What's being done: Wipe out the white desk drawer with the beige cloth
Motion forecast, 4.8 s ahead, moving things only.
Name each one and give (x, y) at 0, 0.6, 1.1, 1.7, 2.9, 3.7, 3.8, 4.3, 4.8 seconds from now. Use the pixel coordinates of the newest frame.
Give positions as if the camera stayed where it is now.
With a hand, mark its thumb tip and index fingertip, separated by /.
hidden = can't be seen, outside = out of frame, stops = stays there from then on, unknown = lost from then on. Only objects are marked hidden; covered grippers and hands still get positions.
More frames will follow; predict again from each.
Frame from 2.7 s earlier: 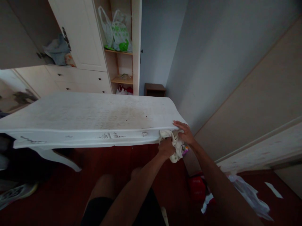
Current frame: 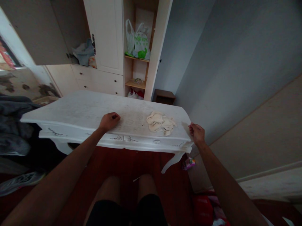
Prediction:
beige cloth: (160, 123) (160, 123) (160, 123) (160, 123) (160, 123) (160, 123) (160, 123) (160, 123) (167, 126)
white desk drawer: (156, 142) (156, 142) (156, 143) (158, 147) (159, 168) stops
left hand: (119, 118)/(119, 119) (118, 117)/(119, 118) (117, 117)/(118, 118) (117, 117)/(118, 117) (116, 117)/(118, 117) (117, 117)/(118, 118) (118, 118)/(118, 119) (153, 115)/(147, 108) (164, 126)/(164, 119)
right hand: (190, 123)/(189, 127) (176, 152)/(174, 152) (157, 141)/(153, 143) (159, 147)/(155, 152) (164, 194)/(158, 201) unknown

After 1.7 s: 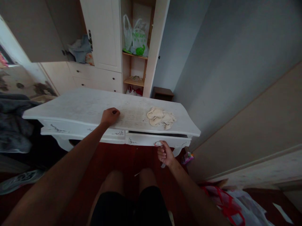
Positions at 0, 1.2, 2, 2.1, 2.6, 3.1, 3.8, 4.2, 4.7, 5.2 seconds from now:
beige cloth: (161, 118) (161, 118) (161, 118) (161, 118) (161, 118) (167, 121) (148, 143) (155, 142) (163, 141) (179, 142)
white desk drawer: (159, 141) (161, 159) stops
left hand: (118, 112)/(119, 113) (118, 113)/(119, 113) (118, 113)/(119, 114) (119, 114)/(119, 115) (153, 110)/(147, 104) (165, 121)/(164, 114) (142, 138)/(145, 136) unknown
right hand: (160, 141)/(156, 145) (166, 182)/(160, 189) unknown

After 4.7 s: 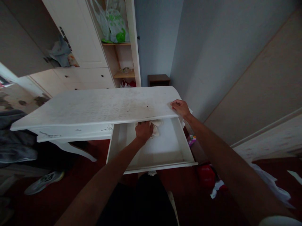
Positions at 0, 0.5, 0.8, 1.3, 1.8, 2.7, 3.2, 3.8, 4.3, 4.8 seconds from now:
beige cloth: (154, 128) (171, 126) (171, 132) (177, 154) (151, 157) (137, 133) (137, 134) (139, 127) (162, 127) (168, 135)
left hand: (152, 124)/(148, 122) (169, 128)/(166, 120) (169, 135)/(171, 128) (172, 158)/(178, 157) (142, 159)/(146, 156) (132, 129)/(135, 126) (130, 149)/(139, 129) (132, 130)/(136, 126) (160, 130)/(162, 120) unknown

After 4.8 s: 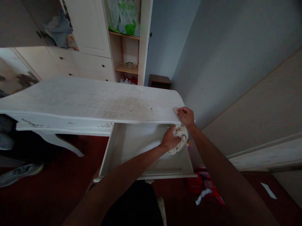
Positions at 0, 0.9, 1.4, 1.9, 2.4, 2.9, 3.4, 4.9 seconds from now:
beige cloth: (168, 141) (179, 160) (136, 161) (137, 132) (134, 148) (119, 137) (114, 174) (183, 139)

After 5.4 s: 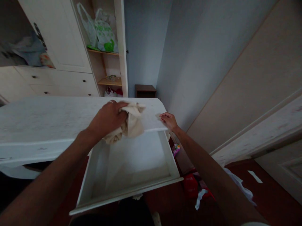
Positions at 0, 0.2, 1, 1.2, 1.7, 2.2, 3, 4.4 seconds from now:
beige cloth: (130, 122) (125, 102) (121, 119) stops
white desk drawer: (130, 168) (130, 168) (130, 168) (130, 168) (130, 168) (128, 169) (128, 161) (129, 140)
left hand: (122, 111)/(128, 106) (120, 106)/(122, 99) (72, 123)/(76, 125) (74, 124)/(77, 126) (76, 126)/(77, 127) (76, 126)/(77, 127) (74, 126)/(77, 126) (73, 126)/(77, 128)
right hand: (160, 116)/(160, 117) (160, 116)/(160, 118) (164, 115)/(166, 115) (168, 124)/(169, 126) (147, 207)/(147, 213) (138, 196)/(135, 202) (136, 176)/(133, 184) (130, 142)/(138, 145)

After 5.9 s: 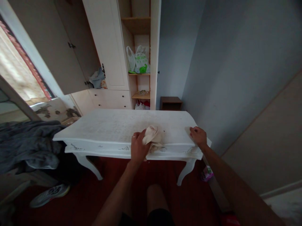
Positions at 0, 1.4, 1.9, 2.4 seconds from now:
beige cloth: (153, 137) hidden (183, 155) (189, 151)

